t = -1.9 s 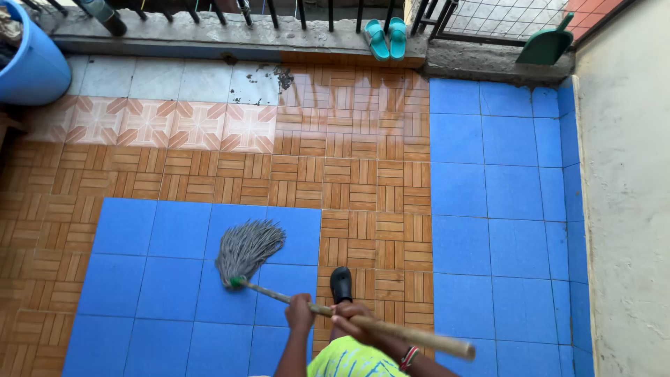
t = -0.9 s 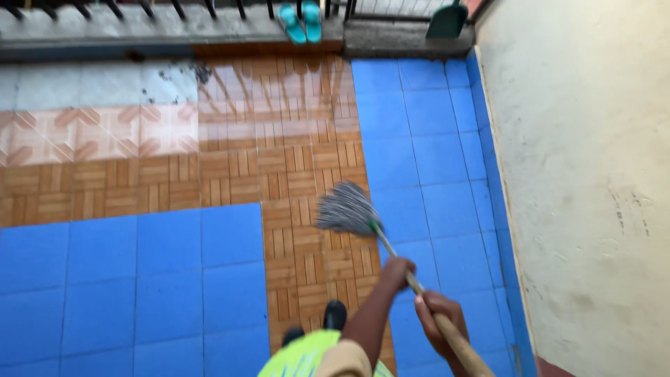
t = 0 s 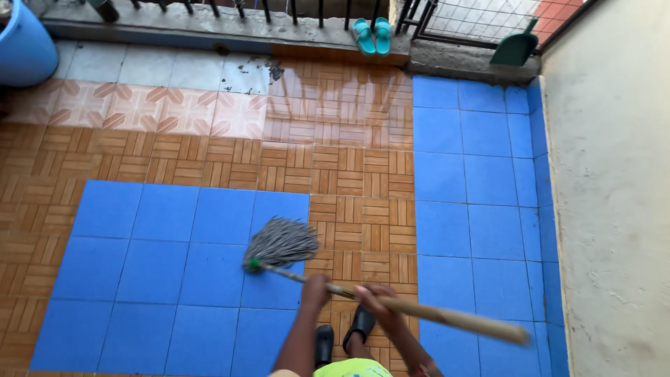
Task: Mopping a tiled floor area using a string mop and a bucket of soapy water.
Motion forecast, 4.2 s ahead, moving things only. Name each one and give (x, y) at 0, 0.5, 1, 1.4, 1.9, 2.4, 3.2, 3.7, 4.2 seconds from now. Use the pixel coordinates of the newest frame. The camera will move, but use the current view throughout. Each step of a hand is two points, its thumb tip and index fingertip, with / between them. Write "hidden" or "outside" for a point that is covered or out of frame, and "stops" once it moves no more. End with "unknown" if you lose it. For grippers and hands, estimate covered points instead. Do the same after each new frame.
grey string mop with wooden handle: (300, 280) (319, 294) (449, 302) (418, 335) (296, 361) outside outside outside outside
left hand: (329, 289)/(329, 288) (350, 289)/(348, 291) (466, 319)/(461, 321) (445, 356)/(449, 353) (329, 366)/(329, 362) (413, 370)/(409, 373) outside outside outside
right hand: (360, 288)/(358, 299) (367, 287)/(376, 300) (474, 347)/(490, 367) (504, 371)/outside outside outside outside outside outside

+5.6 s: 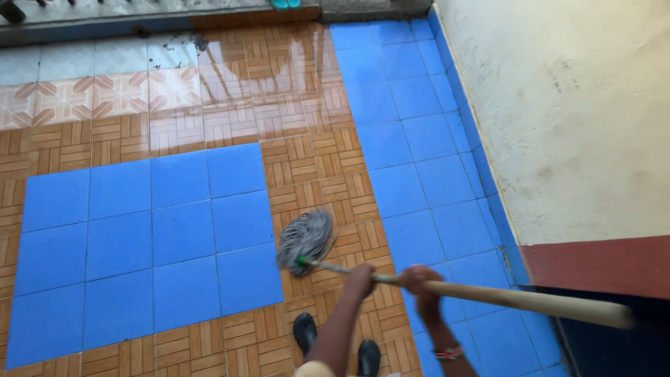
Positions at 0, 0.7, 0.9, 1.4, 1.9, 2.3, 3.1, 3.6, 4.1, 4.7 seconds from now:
grey string mop with wooden handle: (347, 271) (345, 335) (360, 315) (437, 331) (346, 376) outside outside outside outside outside
left hand: (374, 277)/(374, 277) (345, 323)/(341, 321) (382, 298)/(377, 303) (455, 346)/(450, 344) outside/(378, 374) outside outside outside outside outside
right hand: (419, 271)/(418, 286) (357, 332)/(365, 343) (400, 326)/(410, 334) outside outside outside outside outside outside outside

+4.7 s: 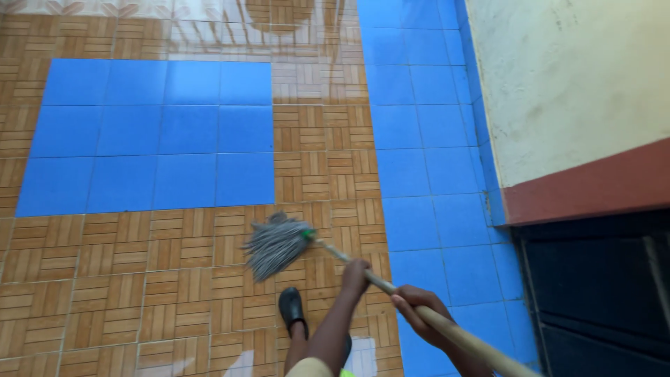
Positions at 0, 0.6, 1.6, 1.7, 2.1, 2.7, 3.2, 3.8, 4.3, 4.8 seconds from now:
grey string mop with wooden handle: (344, 259) (391, 299) (262, 351) (289, 347) outside outside outside outside outside outside
left hand: (369, 271)/(369, 271) (421, 317)/(420, 313) (303, 344)/(301, 347) (328, 344)/(324, 346) outside outside outside outside outside outside
right hand: (393, 299)/(403, 311) (476, 329)/(473, 350) outside outside outside outside outside outside outside outside

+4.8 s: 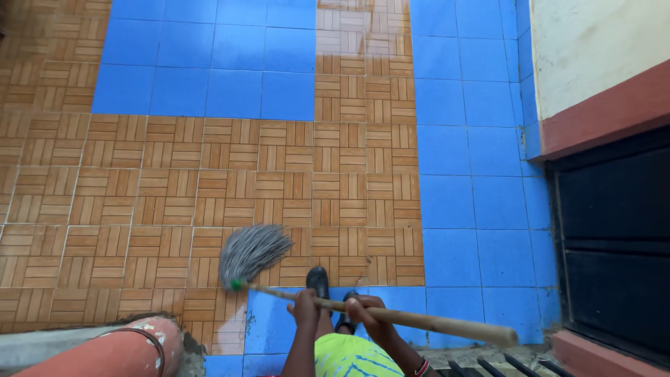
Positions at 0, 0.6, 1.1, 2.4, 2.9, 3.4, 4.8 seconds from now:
grey string mop with wooden handle: (290, 297) (395, 266) (385, 315) (339, 330) (407, 363) (326, 347) outside
left hand: (316, 292)/(318, 292) (422, 274)/(420, 280) (423, 335)/(420, 335) (376, 332)/(368, 336) outside/(439, 376) (365, 359)/(364, 356) outside
right hand: (355, 300)/(355, 317) (448, 310)/(444, 325) (475, 364)/outside outside outside outside outside

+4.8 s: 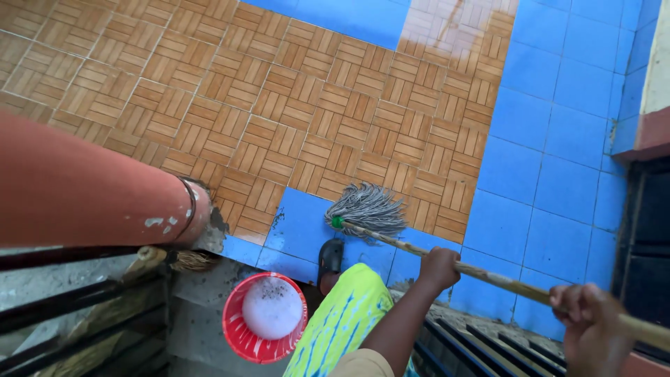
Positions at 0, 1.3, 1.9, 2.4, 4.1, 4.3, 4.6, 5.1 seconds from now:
grey string mop with wooden handle: (419, 252) (279, 282) (379, 312) (399, 351) hidden outside outside outside
left hand: (455, 268)/(455, 266) (317, 259)/(314, 263) (390, 292)/(381, 292) (416, 336)/(407, 333) unknown
right hand: (595, 288)/(592, 321) (353, 249)/(359, 272) (386, 341)/(402, 370) (384, 345)/(405, 373) (368, 344)/(367, 330) (371, 346)/(369, 331) (367, 358)/(367, 341) outside/(319, 370)

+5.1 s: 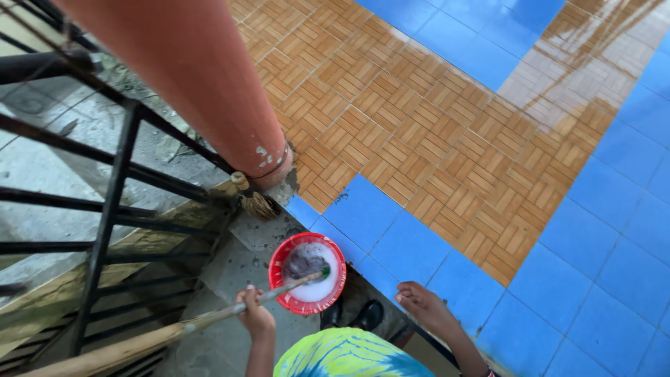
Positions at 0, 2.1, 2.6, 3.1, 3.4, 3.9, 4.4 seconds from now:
grey string mop with wooden handle: (262, 298) hidden hidden hidden (243, 252) (255, 284) (289, 302)

